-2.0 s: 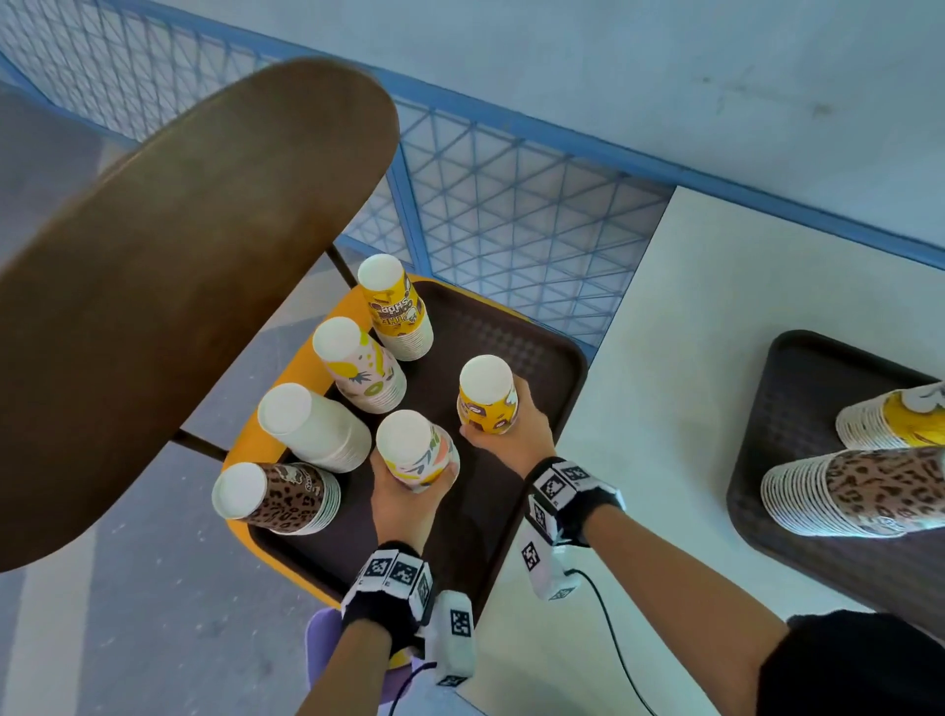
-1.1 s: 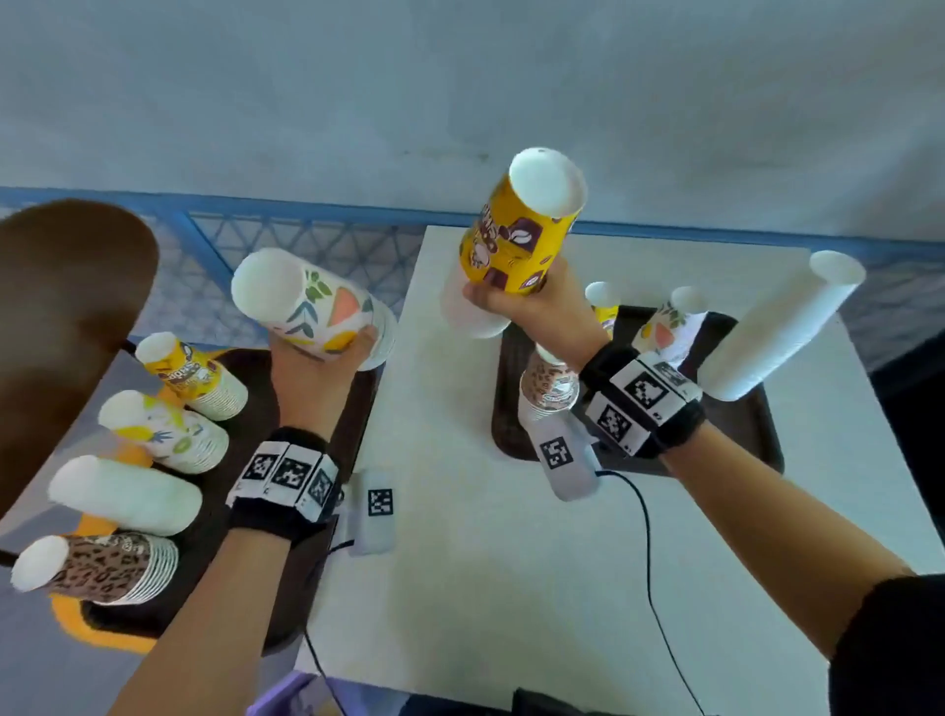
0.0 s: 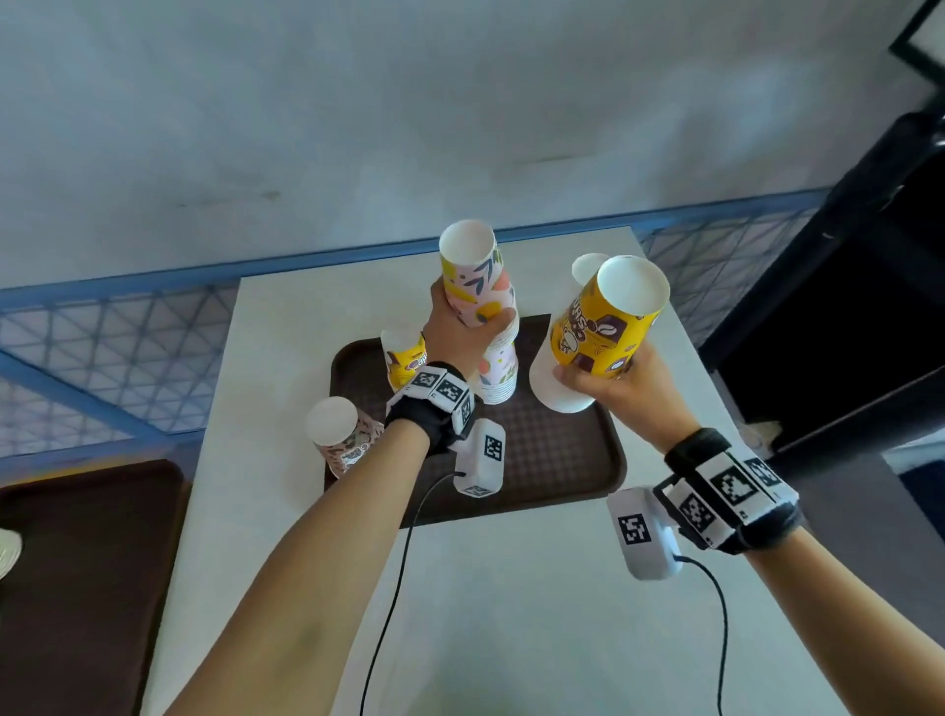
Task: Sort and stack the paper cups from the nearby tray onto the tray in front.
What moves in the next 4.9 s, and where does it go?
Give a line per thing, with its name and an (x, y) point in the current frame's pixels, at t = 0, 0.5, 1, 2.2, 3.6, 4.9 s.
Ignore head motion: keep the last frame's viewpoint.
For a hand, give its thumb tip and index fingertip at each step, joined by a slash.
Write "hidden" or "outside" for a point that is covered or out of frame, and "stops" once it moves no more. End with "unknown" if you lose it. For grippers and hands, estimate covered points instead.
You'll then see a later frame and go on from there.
leaf-patterned paper cup stack: (477, 281) (490, 312) stops
yellow coffee-print cup stack: (598, 332) (517, 294) (404, 280) (401, 329) stops
short leopard-print cup stack: outside outside outside outside outside (263, 429)
short white cup stack: outside outside outside outside (110, 588) (551, 378)
left hand: (508, 311)/(458, 281) (484, 480)/(474, 444) outside/(416, 620) outside outside (304, 486)/(237, 430)
right hand: (553, 373)/(568, 326) (466, 342)/(482, 307) (366, 320)/(408, 276) outside (2, 667)/(61, 571) (476, 444)/(507, 374)

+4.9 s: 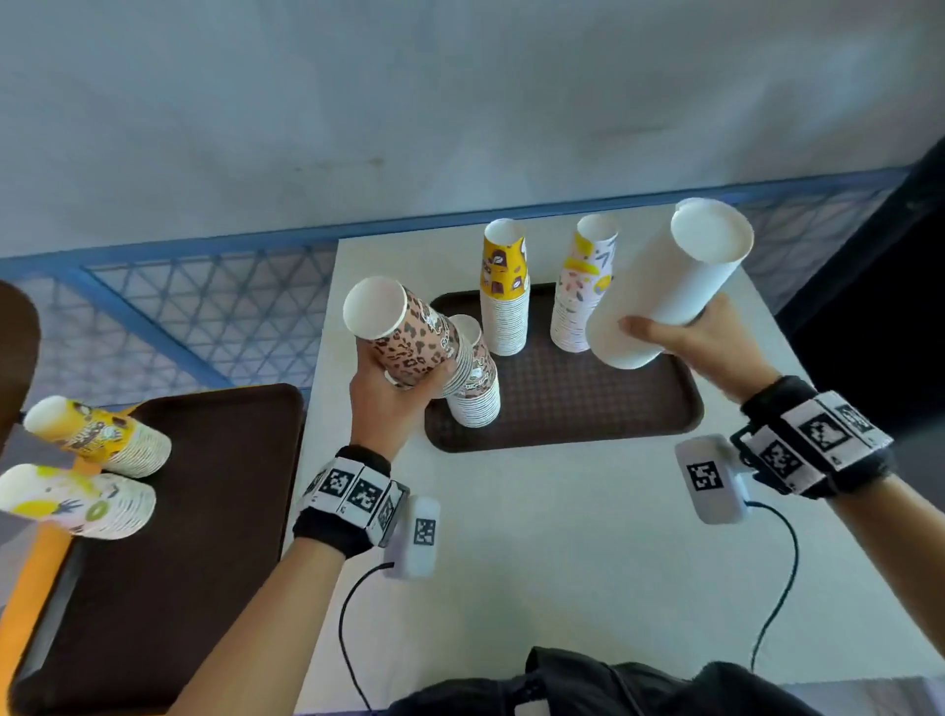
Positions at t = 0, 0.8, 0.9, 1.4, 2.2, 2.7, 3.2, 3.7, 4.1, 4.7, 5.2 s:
short leopard-print cup stack: (406, 334) (453, 339) stops
short white cup stack: (672, 283) (731, 158) (725, 172) (710, 185) stops
pink pineapple-print cup stack: (78, 500) (78, 500) (78, 500) (78, 500) (79, 496) (100, 524) (116, 578) (169, 560) (162, 534) (470, 388) (588, 169)
yellow cappuccino-print cup stack: (99, 437) (99, 437) (99, 437) (99, 437) (99, 437) (103, 434) (205, 484) (233, 486) (257, 466) (602, 363) (689, 343)
left hand: (454, 369)/(393, 328) (490, 363)/(437, 332) (492, 366)/(437, 335) (431, 390)/(374, 343) (37, 504)/outside (59, 523)/(26, 498) (98, 589)/(63, 561) (172, 572)/(124, 554) (167, 557)/(152, 529) (507, 430)/(472, 386) (627, 205)/(566, 181)
right hand: (613, 327)/(631, 281) (688, 182)/(728, 157) (681, 196)/(720, 175) (592, 155)/(644, 98) (38, 424)/(62, 377) (40, 441)/(69, 383) (144, 508)/(168, 461) (169, 524)/(210, 469) (200, 512)/(222, 459) (572, 410)/(581, 360) (663, 377)/(683, 333)

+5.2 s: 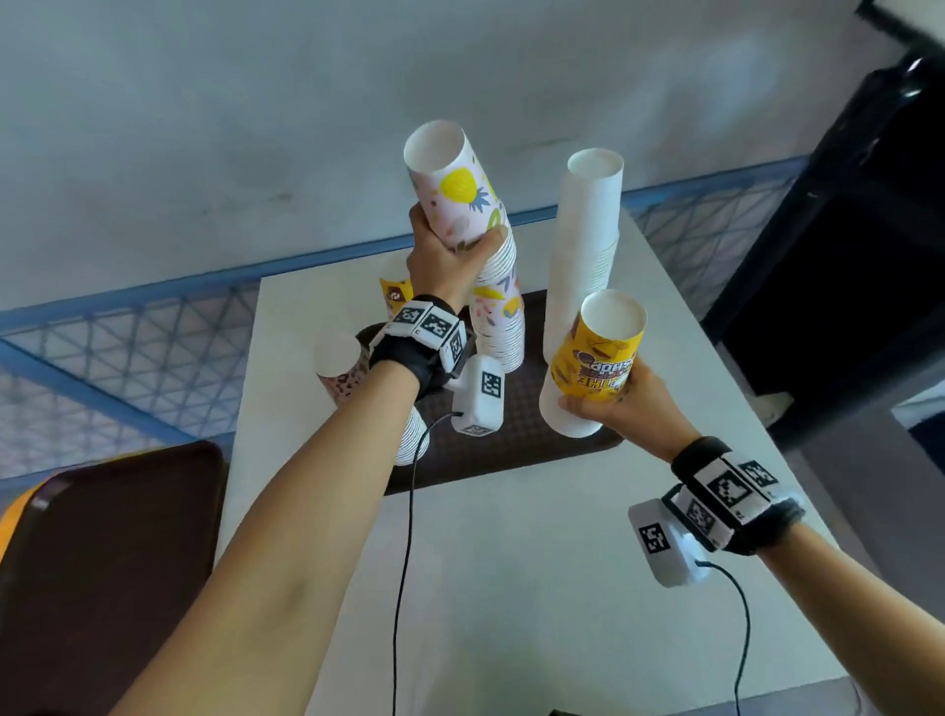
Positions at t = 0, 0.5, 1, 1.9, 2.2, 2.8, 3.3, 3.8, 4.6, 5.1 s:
leaf-patterned paper cup stack: (495, 300) (495, 300) (495, 300) (495, 300) (495, 300) (495, 300) (495, 300) (495, 300) (473, 363) (454, 394)
yellow coffee-print cup stack: (397, 297) (397, 297) (397, 297) (397, 297) (413, 333) (473, 371) (546, 363) (566, 360) (566, 363) (558, 364)
pink pineapple-print cup stack: (461, 199) (488, 240) (488, 240) (488, 240) (488, 240) (488, 240) (488, 240) (488, 240) (457, 297) (442, 330)
yellow cappuccino-print cup stack: (594, 362) (578, 286) (413, 181) (398, 256) (404, 263) (476, 318) (565, 310) (590, 307) (584, 305) (570, 301)
tall leopard-print cup stack: (409, 437) (409, 437) (409, 437) (409, 437) (409, 437) (398, 431) (387, 413) (376, 406) stops
yellow-topped paper cup stack: (425, 355) (425, 355) (425, 355) (425, 355) (431, 368) (485, 410) (544, 406) stops
fruit-patterned paper cup stack: (502, 347) (502, 347) (502, 347) (502, 347) (502, 347) (502, 347) (502, 347) (502, 347) (479, 394) (461, 422)
left hand: (503, 233)/(444, 212) (494, 303)/(445, 280) (429, 620)/(414, 539) (393, 607)/(369, 537) (378, 500)/(327, 458) (405, 417)/(349, 386) (403, 428)/(349, 397) (504, 337)/(448, 297) (486, 343)/(439, 305) (440, 397)/(408, 362)
right hand: (560, 406)/(580, 355) (532, 337)/(550, 289) (376, 228)/(408, 188) (380, 302)/(414, 250) (387, 310)/(417, 263) (453, 366)/(469, 308) (534, 360)/(556, 311) (560, 355)/(582, 304) (554, 355)/(577, 303) (540, 350)/(569, 303)

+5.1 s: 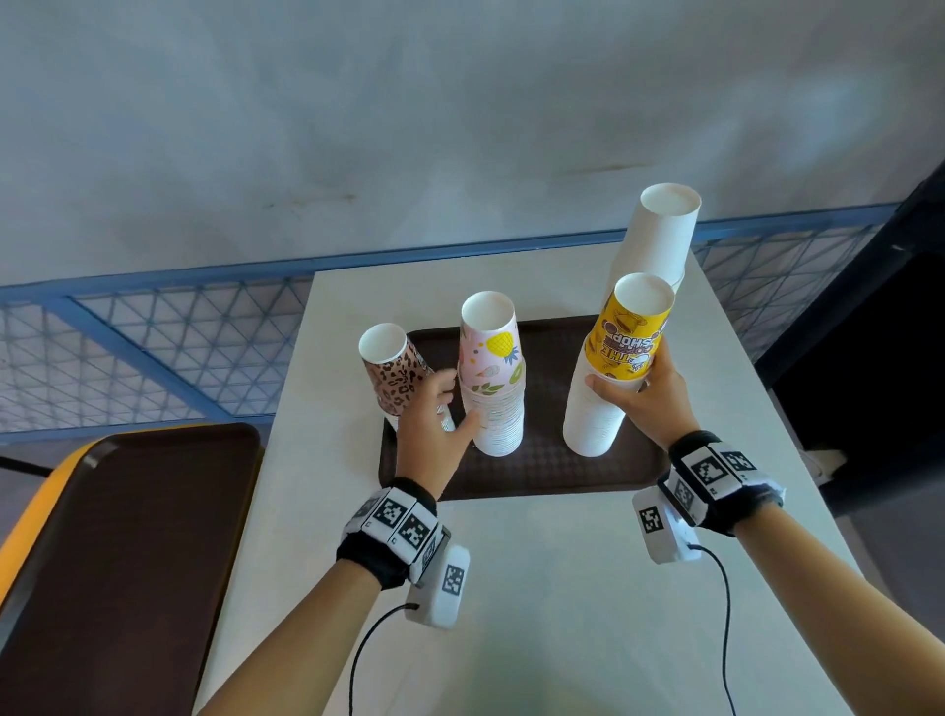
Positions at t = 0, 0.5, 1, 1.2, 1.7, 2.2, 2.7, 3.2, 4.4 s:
yellow coffee-print cup stack: (605, 397) (574, 391) (562, 391) stops
short white cup stack: (657, 238) (657, 238) (657, 238) (657, 238) (657, 238) (657, 238) (657, 238) (655, 245) (679, 301)
yellow cappuccino-print cup stack: (626, 334) (588, 328) (575, 328) (576, 328) (577, 328) (568, 327) stops
tall leopard-print cup stack: (399, 419) (425, 433) (424, 432) (430, 433) (430, 433) (430, 433) (430, 433) (430, 433) hidden
yellow-topped paper cup stack: (589, 434) (563, 430) (553, 430) stops
tall white cup stack: (623, 320) (623, 320) (623, 320) (623, 320) (623, 320) (623, 320) (623, 320) (626, 349) (637, 408)
left hand: (481, 415)/(453, 376) (438, 398)/(373, 350) (429, 397)/(373, 354) (402, 366)/(330, 326) (523, 364)/(479, 286) (502, 360)/(464, 295) stops
right hand: (588, 380)/(624, 336) (556, 374)/(593, 330) (545, 375)/(578, 334) (544, 375)/(576, 333) (544, 374)/(581, 326) (535, 374)/(571, 332) (566, 388)/(617, 346) (616, 321)/(686, 259) (628, 373)/(679, 325)

